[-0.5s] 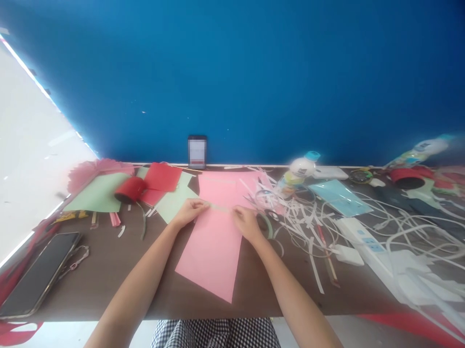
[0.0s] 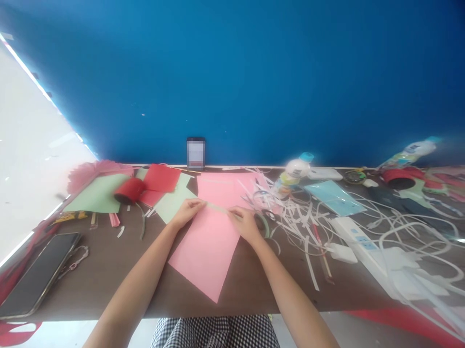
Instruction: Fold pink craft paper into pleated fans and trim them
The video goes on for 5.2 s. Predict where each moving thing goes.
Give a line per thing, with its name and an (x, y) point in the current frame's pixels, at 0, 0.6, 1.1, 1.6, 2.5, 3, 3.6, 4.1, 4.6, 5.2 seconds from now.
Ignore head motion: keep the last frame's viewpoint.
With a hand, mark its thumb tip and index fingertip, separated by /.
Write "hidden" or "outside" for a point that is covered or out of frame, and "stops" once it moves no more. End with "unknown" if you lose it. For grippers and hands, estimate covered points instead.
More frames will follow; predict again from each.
pink paper sheet with green edge: (208, 247) (222, 197) (218, 196) (212, 190) (217, 190) (217, 190) (217, 190) (217, 190) (221, 197) (221, 197)
black-handled scissors: hidden hidden (259, 218) (261, 211) (257, 209) (256, 207) (256, 208) (259, 200) stops
left hand: (205, 203)/(208, 206) (200, 202)/(203, 198) (199, 201)/(195, 194) (196, 198)/(190, 185) (198, 198)/(193, 185) (197, 198)/(193, 186) (197, 199)/(193, 186) (197, 198)/(192, 185) (200, 202)/(196, 187) (200, 202)/(197, 188)
right hand: (230, 212)/(227, 213) (262, 199)/(255, 196) (290, 209)/(289, 202) (266, 216)/(266, 216) (253, 202)/(257, 218) (251, 204)/(254, 218) (251, 205)/(255, 219) (254, 202)/(257, 214) (254, 202)/(257, 214) (251, 205)/(255, 216)

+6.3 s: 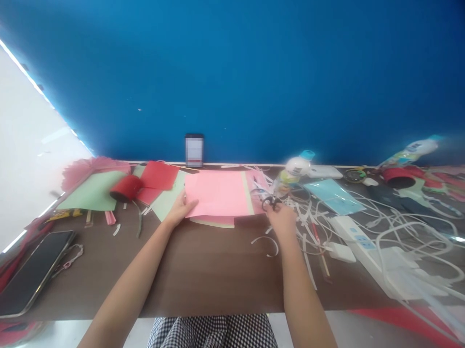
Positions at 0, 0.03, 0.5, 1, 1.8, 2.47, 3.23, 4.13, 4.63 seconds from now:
pink paper sheet with green edge: (219, 194) (219, 194) (221, 199) (230, 210) (245, 213) (213, 242) (221, 235) stops
light green paper strip: hidden hidden hidden hidden hidden (209, 203) (237, 208) (230, 207) (207, 209)
left hand: (198, 199)/(193, 185) (198, 199)/(193, 184) (200, 203)/(198, 187) (200, 204)/(203, 196) (179, 196)/(182, 193) (210, 225)/(214, 215) (218, 211)/(222, 207) (213, 216)/(215, 210) (201, 197)/(203, 198)
right hand: (266, 203)/(269, 211) (267, 204)/(269, 211) (276, 201)/(275, 203) (267, 197)/(265, 201) (253, 197)/(249, 201) (217, 192)/(214, 193) (249, 206)/(242, 202) (246, 204)/(242, 205) (268, 207)/(269, 204)

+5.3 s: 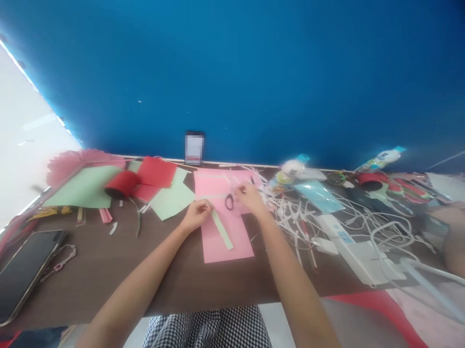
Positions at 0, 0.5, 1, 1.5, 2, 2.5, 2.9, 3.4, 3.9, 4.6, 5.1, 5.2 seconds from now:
black-handled scissors: (231, 197) (191, 187) stops
light green paper strip: (221, 228) (216, 243) (219, 234) (217, 201) (222, 195) (228, 204) (280, 195) (288, 203) (275, 208) stops
light green paper strip: (139, 218) (139, 218) (139, 218) (139, 218) (139, 218) (139, 218) (142, 216) (146, 213) (234, 209) (231, 209) (222, 212) (222, 213)
left hand: (208, 210)/(207, 213) (206, 221)/(211, 222) (206, 215)/(212, 217) (210, 210)/(213, 191) (211, 210)/(217, 195) (215, 221)/(228, 216) (150, 212)/(143, 211) (146, 223)/(151, 216) (220, 214)/(219, 209) (221, 213)/(219, 211) (222, 215)/(221, 213) (222, 215)/(222, 215)
right hand: (235, 188)/(237, 193) (199, 184)/(196, 188) (262, 203)/(259, 203) (230, 208)/(226, 205) (244, 205)/(240, 203) (231, 212)/(226, 204) (287, 197)/(282, 191) (290, 203)/(291, 194) (234, 204)/(238, 197) (244, 202)/(258, 194) (225, 213)/(222, 214) (225, 213)/(222, 214)

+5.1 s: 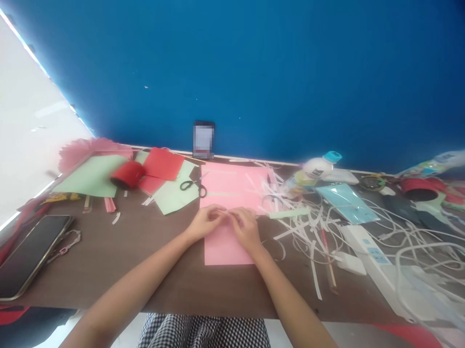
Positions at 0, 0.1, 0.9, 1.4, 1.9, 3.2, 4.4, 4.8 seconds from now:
left hand: (226, 216)/(227, 213) (227, 216)/(227, 216) (224, 217)/(227, 219) (222, 219)/(228, 221) (221, 220)/(222, 228) (223, 220)/(226, 223) (218, 212)/(220, 214) (221, 218)/(226, 217)
right hand: (230, 214)/(227, 215) (230, 214)/(227, 215) (232, 216)/(227, 216) (229, 218)/(225, 218) (228, 220)/(223, 218) (228, 218)/(223, 218) (274, 211)/(293, 196) (243, 214)/(241, 214)

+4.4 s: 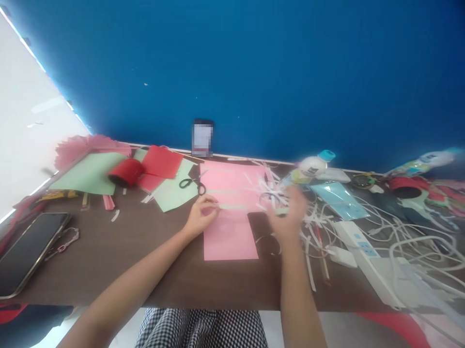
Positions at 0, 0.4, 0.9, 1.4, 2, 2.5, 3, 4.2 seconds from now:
pink paper sheet with green edge: (228, 230) (228, 230) (235, 230) (236, 231) (256, 233) (234, 229) (230, 233) (226, 230)
light green paper strip: (232, 207) (232, 211) (253, 215) (271, 203) (312, 202) (301, 197) (225, 195) (221, 192)
left hand: (218, 209)/(221, 211) (221, 214)/(226, 213) (222, 202)/(222, 203) (232, 212)/(241, 208) (261, 213)/(252, 209) (223, 198)/(217, 195) (220, 193)/(223, 190) (218, 194)/(226, 193)
right hand: (273, 208)/(290, 193) (243, 210)/(241, 211) (260, 205)/(260, 206) (275, 201)/(276, 203) (309, 201)/(309, 204) (320, 189)/(316, 195) (230, 198)/(234, 203) (223, 192)/(228, 199)

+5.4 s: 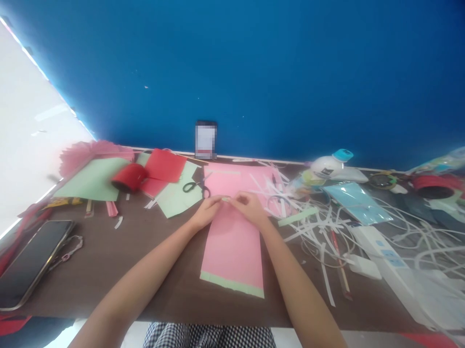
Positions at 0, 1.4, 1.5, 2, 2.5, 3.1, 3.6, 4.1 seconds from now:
light green paper strip: (226, 198) (233, 200) (233, 200) (232, 199) (232, 200) (234, 201) (240, 204) (242, 203)
left hand: (224, 201)/(233, 198) (218, 194)/(226, 194) (218, 194)/(226, 194) (218, 194)/(227, 195) (219, 194)/(228, 195) (224, 197)/(227, 193) (237, 206)/(235, 207) (230, 200)/(232, 205)
right hand: (229, 199)/(234, 205) (247, 202)/(250, 205) (247, 203)/(250, 206) (247, 202)/(248, 200) (246, 202)/(246, 204) (246, 202)/(246, 206) (243, 206)/(242, 209) (251, 204)/(252, 202)

